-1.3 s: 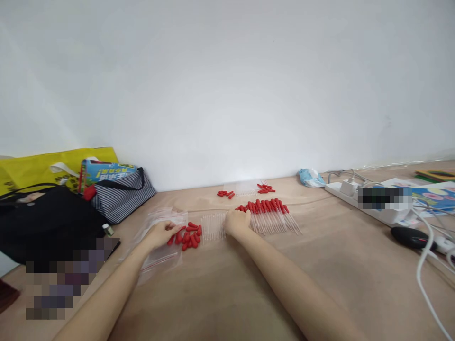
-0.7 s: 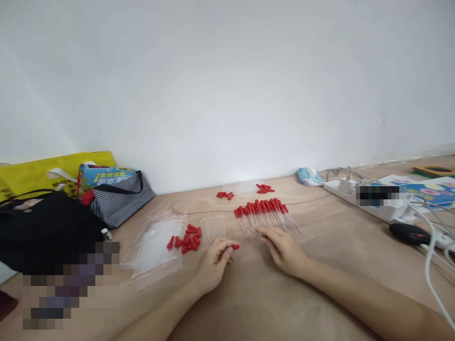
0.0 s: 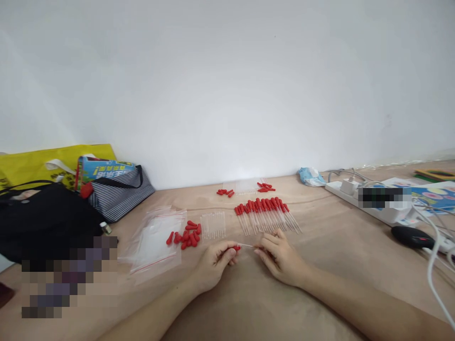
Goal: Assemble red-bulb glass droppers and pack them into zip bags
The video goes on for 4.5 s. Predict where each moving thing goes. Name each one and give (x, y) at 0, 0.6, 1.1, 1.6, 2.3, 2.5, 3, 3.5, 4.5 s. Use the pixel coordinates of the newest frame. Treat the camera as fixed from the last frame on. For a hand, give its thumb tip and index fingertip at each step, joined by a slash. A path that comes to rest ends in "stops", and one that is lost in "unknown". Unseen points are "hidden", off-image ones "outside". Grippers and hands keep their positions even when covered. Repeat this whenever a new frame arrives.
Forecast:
red rubber bulb: (235, 248) (230, 251) (232, 259) (233, 265) (248, 200) (245, 204) hidden hidden hidden
clear glass dropper tube: (251, 246) (249, 251) (251, 255) (249, 261) (256, 214) (250, 218) hidden hidden hidden
red rubber bulb: hidden hidden hidden hidden hidden hidden (190, 224) (189, 223) (230, 243)
clear glass dropper tube: hidden hidden hidden hidden hidden hidden (224, 225) (224, 225) (252, 239)
left hand: (237, 249)/(241, 251) (238, 251)/(240, 254) (239, 260)/(242, 264) (241, 264)/(243, 271) (232, 258)/(231, 261) (231, 259)/(231, 261) (229, 253)/(227, 259) (190, 222)/(193, 224) (233, 246)/(234, 246)
right hand: (259, 251)/(255, 253) (259, 255)/(253, 258) (265, 255)/(257, 259) (256, 260)/(253, 267) (253, 213)/(252, 207) (247, 214)/(247, 210) (235, 218)/(237, 220) (226, 222)/(228, 223) (260, 242)/(253, 244)

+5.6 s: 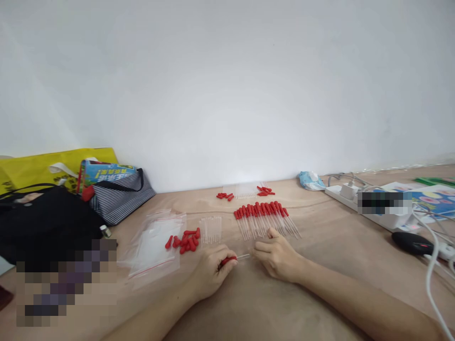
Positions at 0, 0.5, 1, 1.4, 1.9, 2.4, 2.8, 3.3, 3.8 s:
red rubber bulb: (229, 260) (231, 263) (244, 218) (246, 209) hidden hidden hidden hidden hidden
clear glass dropper tube: (247, 255) (247, 260) (256, 230) (252, 222) hidden hidden hidden hidden hidden
red rubber bulb: hidden hidden hidden hidden hidden (184, 226) (190, 226) (232, 244) (229, 248)
clear glass dropper tube: hidden hidden hidden hidden (221, 229) (220, 229) (219, 227) (259, 236) (247, 247)
left hand: (235, 259)/(236, 267) (237, 261)/(239, 270) (225, 257)/(225, 253) (228, 260)/(227, 264) (227, 256)/(225, 261) (196, 230)/(190, 233) (194, 225)/(187, 227) (231, 247)/(235, 250) (234, 253)/(235, 251)
right hand: (258, 253)/(254, 259) (252, 258)/(252, 267) (257, 233)/(254, 233) (251, 220)/(250, 213) (241, 226)/(240, 227) (220, 229)/(222, 229) (221, 227)/(222, 230) (257, 240)/(253, 241) (256, 252)/(252, 255)

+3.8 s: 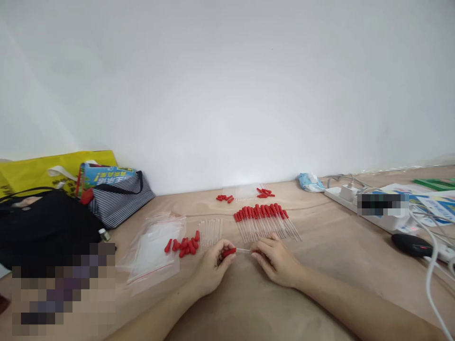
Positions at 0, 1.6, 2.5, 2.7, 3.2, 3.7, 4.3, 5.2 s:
red rubber bulb: (229, 252) (229, 261) (231, 219) stops
clear glass dropper tube: (247, 250) (246, 261) (235, 232) stops
red rubber bulb: hidden (197, 237) hidden hidden (196, 234) (199, 221) (236, 252) (234, 268)
clear glass dropper tube: hidden hidden hidden hidden (220, 230) (257, 235) (253, 248) (252, 264)
left hand: (234, 256)/(235, 255) (235, 261)/(238, 265) (200, 233)/(194, 244) (202, 233)/(196, 249) (198, 230)/(196, 247) (202, 224)/(202, 230) (238, 256)/(242, 258) (241, 268)/(242, 274)
right hand: (256, 256)/(252, 259) (248, 264)/(250, 269) (233, 227)/(234, 226) (224, 228)/(228, 232) (221, 230)/(224, 230) (257, 234)/(254, 236) (261, 253)/(254, 255) (259, 265)/(258, 271)

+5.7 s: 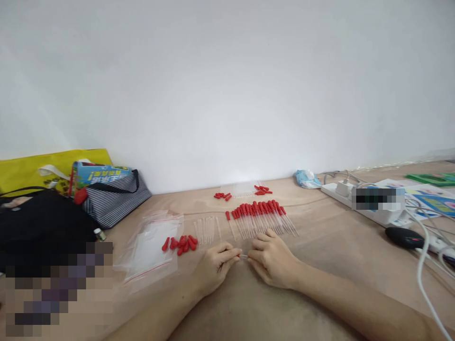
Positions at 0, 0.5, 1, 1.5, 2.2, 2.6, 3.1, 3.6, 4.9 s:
red rubber bulb: (235, 257) (272, 204) hidden hidden hidden hidden hidden hidden hidden
clear glass dropper tube: (247, 256) (279, 217) hidden hidden hidden hidden hidden hidden hidden
red rubber bulb: hidden hidden hidden (173, 230) (204, 224) (236, 260) (234, 253) (232, 261) (230, 259)
clear glass dropper tube: hidden hidden (219, 229) (218, 230) (242, 228) (272, 237) (253, 249) (250, 258) (245, 259)
left hand: (236, 257)/(246, 256) (231, 256)/(239, 238) (209, 231)/(206, 237) (186, 238)/(177, 239) (204, 229)/(202, 229) (239, 269)/(241, 254) (237, 254)/(242, 253) (238, 262)/(238, 274) (236, 261)/(238, 269)
right hand: (250, 261)/(255, 266) (272, 211)/(272, 210) (260, 223)/(260, 226) (218, 228)/(222, 230) (246, 231)/(244, 235) (274, 243)/(264, 241) (260, 254)/(255, 256) (258, 261)/(250, 263) (249, 262)/(245, 267)

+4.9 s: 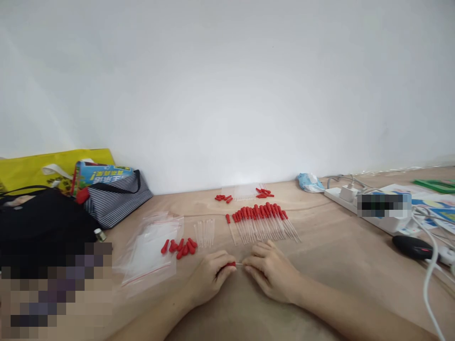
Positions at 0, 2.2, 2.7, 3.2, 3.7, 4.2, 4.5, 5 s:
red rubber bulb: hidden (165, 248) (166, 248) (185, 241) (210, 233) (232, 253) (234, 252) (230, 258)
clear glass dropper tube: hidden (248, 280) (256, 263) (256, 264) (258, 251) (251, 248) (252, 252) (251, 256)
left hand: (236, 266)/(238, 275) (244, 245)/(247, 258) (166, 241)/(165, 240) unknown
right hand: (249, 268)/(245, 272) (242, 259)/(234, 262) (247, 254)/(252, 270) (246, 256)/(251, 271) (252, 246)/(249, 256) (255, 252)/(246, 252) (254, 256)/(244, 255) (253, 260)/(249, 265)

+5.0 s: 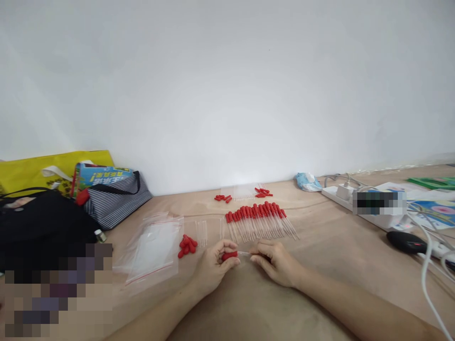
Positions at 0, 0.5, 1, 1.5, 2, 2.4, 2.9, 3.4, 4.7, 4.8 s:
red rubber bulb: (230, 255) (231, 261) (232, 265) (230, 247) (235, 211) (234, 213) hidden hidden hidden hidden
clear glass dropper tube: (250, 254) (250, 257) (249, 263) (248, 256) (239, 225) (238, 228) hidden hidden hidden hidden
red rubber bulb: hidden hidden hidden hidden hidden hidden hidden (188, 232) (235, 256) (233, 251)
clear glass dropper tube: (221, 229) (221, 229) (221, 229) (221, 229) (221, 229) (221, 229) (220, 230) (222, 229) (255, 249) (255, 249)
pile of red rubber bulbs: (187, 246) (187, 246) (187, 246) (187, 246) (187, 246) (188, 244) (190, 240) (196, 235) stops
left hand: (240, 259)/(238, 250) (240, 264)/(241, 265) (242, 265)/(243, 271) (229, 252)/(228, 241) (212, 244)/(211, 241) (195, 246)/(192, 233) (191, 251)/(193, 235) (201, 243)/(204, 228) (237, 256)/(242, 258) (236, 253)/(241, 255)
right hand: (253, 257)/(249, 262) (254, 259)/(252, 268) (251, 263)/(250, 271) (252, 260)/(245, 257) (237, 223)/(236, 220) (234, 224)/(233, 225) (225, 226)/(225, 228) (226, 229)/(226, 231) (261, 253)/(260, 256) (261, 253)/(259, 257)

